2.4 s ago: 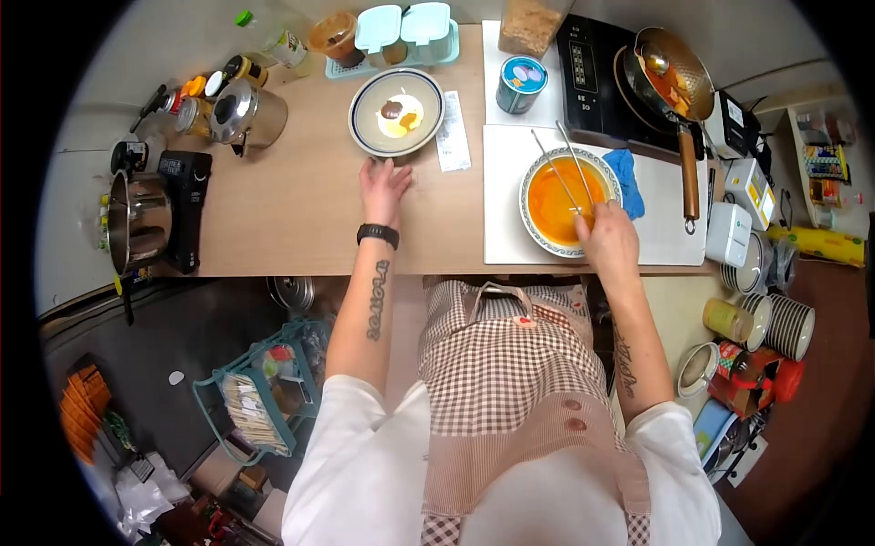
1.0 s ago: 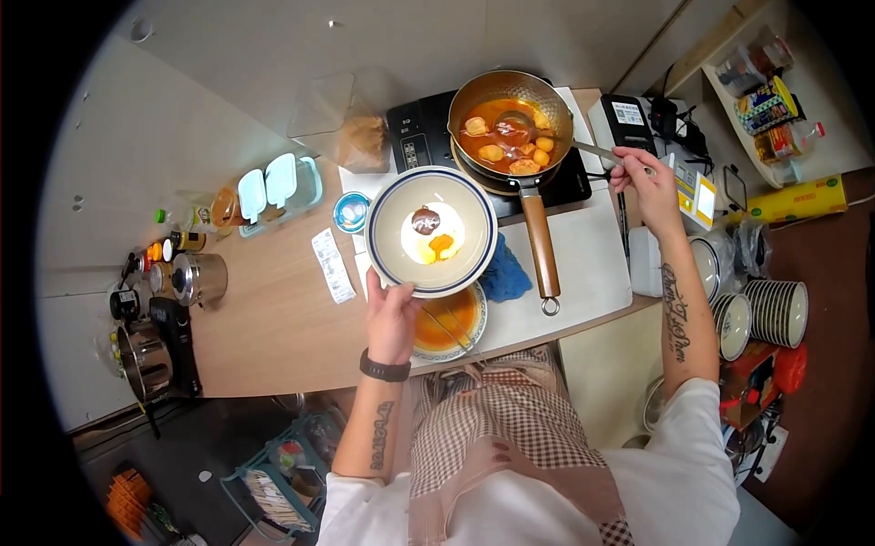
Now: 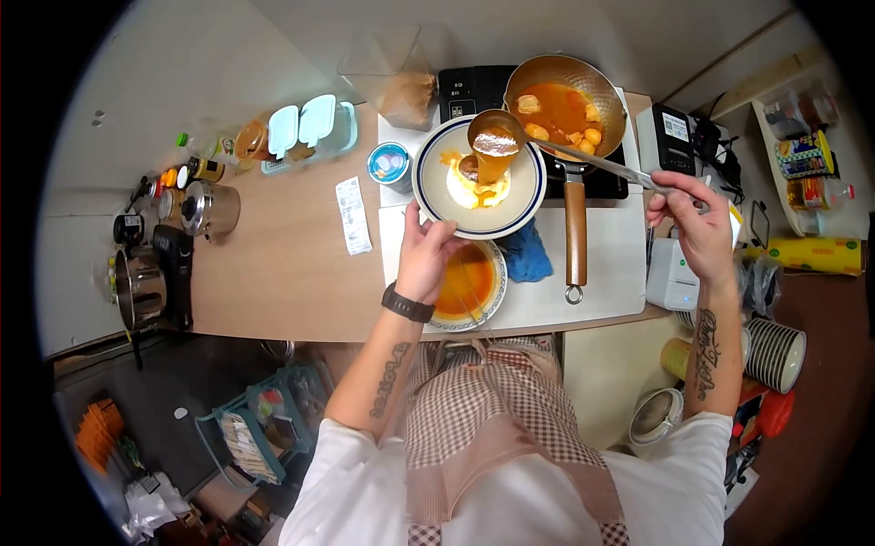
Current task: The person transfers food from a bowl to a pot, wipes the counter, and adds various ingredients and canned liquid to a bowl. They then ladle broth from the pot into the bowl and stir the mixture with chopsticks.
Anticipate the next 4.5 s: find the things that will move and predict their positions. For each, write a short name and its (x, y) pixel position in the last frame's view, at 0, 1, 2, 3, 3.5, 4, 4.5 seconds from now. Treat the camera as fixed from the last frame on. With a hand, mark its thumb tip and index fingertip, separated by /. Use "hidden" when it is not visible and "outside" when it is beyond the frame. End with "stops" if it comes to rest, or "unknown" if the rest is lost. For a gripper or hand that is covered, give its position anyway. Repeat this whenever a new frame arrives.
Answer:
long metal ladle: (574, 156) (611, 141) (568, 142) (617, 141) (579, 145) (616, 130) (623, 147)
right hand: (673, 190)/(653, 176) (677, 165)/(662, 160) (675, 204)/(662, 196) (709, 169)/(689, 162) (678, 207)/(665, 194) (670, 167)/(659, 159) (710, 170)/(691, 163)

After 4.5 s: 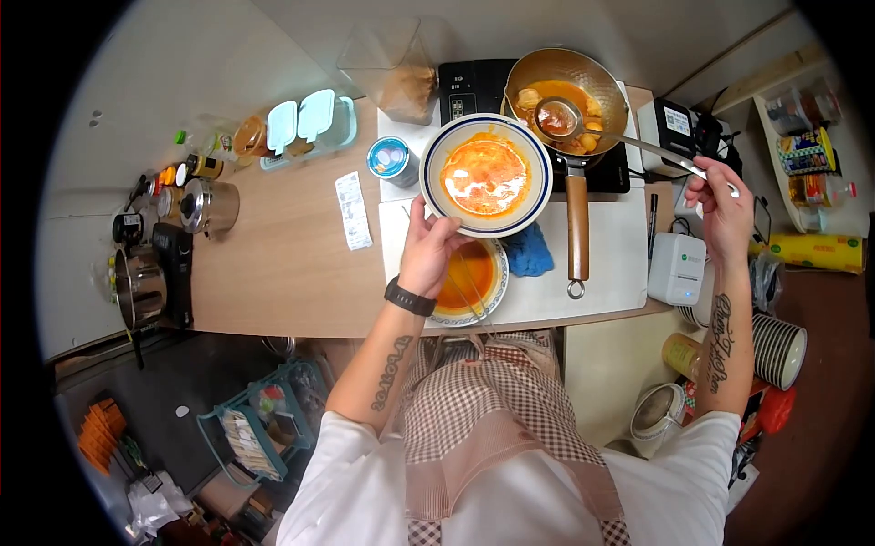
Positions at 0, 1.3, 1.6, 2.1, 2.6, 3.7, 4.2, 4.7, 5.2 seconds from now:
blue-rimmed ceramic bowl: (485, 176) (488, 175) (489, 174) (490, 175) (490, 177) (466, 186) (369, 245) (315, 276) (304, 274)
long metal ladle: (626, 141) (620, 137) (614, 137) (613, 108) (618, 142) (616, 124) (533, 141) hidden hidden
pair of metal chopsticks: (463, 285) (463, 285) (463, 285) (463, 285) (463, 285) (463, 285) (463, 285) (436, 253) (320, 281)
left hand: (455, 219)/(438, 187) (456, 219)/(438, 189) (458, 219)/(438, 188) (459, 217)/(442, 188) (459, 219)/(444, 190) (433, 234)/(417, 201) (348, 292)/(337, 270) (307, 316)/(298, 300) (297, 309)/(292, 295)
right hand: (714, 166)/(694, 158) (695, 161)/(679, 154) (713, 179)/(694, 166) (676, 167)/(666, 155) (686, 160)/(670, 154) (677, 169)/(667, 156) (493, 296)/(503, 273) (456, 308)/(461, 287) (336, 296)/(334, 284)

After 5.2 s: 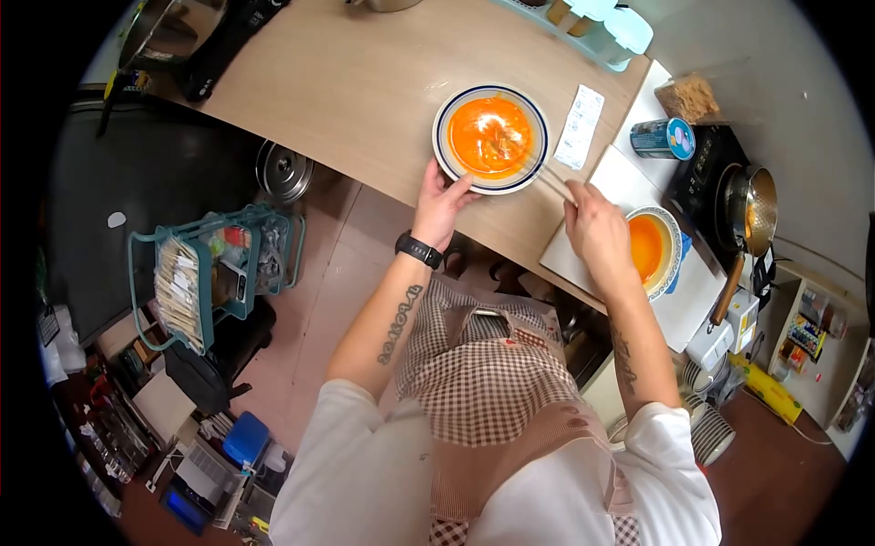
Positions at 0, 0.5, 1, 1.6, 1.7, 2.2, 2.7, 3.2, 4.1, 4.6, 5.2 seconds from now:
pair of metal chopsticks: (541, 171) (536, 173) (535, 158) (540, 178) (533, 157) (548, 165) (555, 174) (557, 179) (553, 166) (545, 178) (540, 161)
left hand: (469, 174)/(453, 149) (414, 266)/(417, 255) (391, 290)/(394, 287) (384, 300)/(386, 298) (387, 301)/(389, 298) (388, 303)/(388, 298) (385, 301)/(385, 295) (384, 306)/(384, 299) (388, 314)/(388, 308) stops
right hand: (574, 208)/(575, 193) (568, 202)/(567, 186) (569, 194)/(568, 176) (580, 214)/(580, 196) (574, 197)/(572, 177) (586, 201)/(581, 183) (592, 216)/(590, 196) (590, 203)/(581, 186) (587, 210)/(588, 190) (584, 211)/(583, 191) (584, 204)/(582, 187)

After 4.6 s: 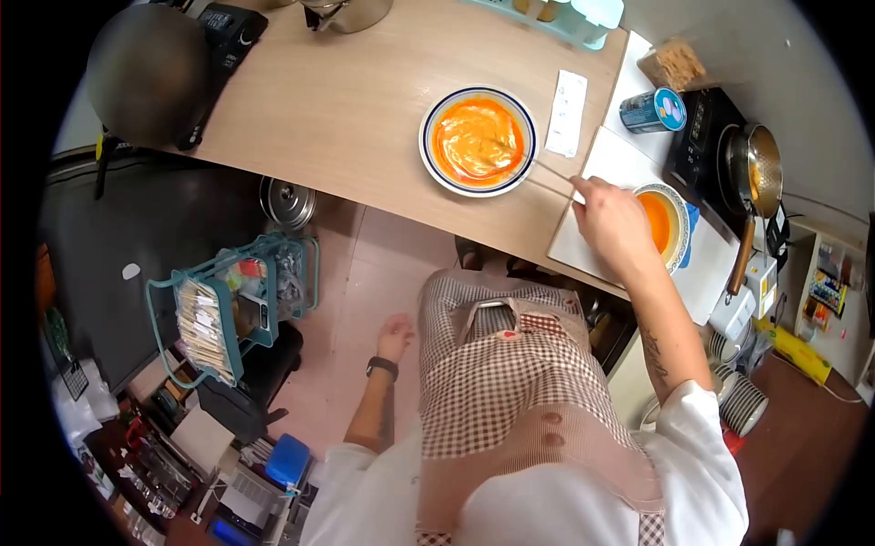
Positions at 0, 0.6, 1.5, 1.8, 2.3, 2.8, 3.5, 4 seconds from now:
pair of metal chopsticks: (536, 172) (528, 156) (529, 158) (520, 174) (520, 160) (531, 167) stops
right hand: (579, 200)/(576, 180) (578, 193)/(574, 176) (569, 189)/(566, 174) (568, 205)/(568, 190) (564, 198)/(562, 181) (565, 197)/(567, 182) (560, 191)/(556, 176) (570, 198)/(564, 180)

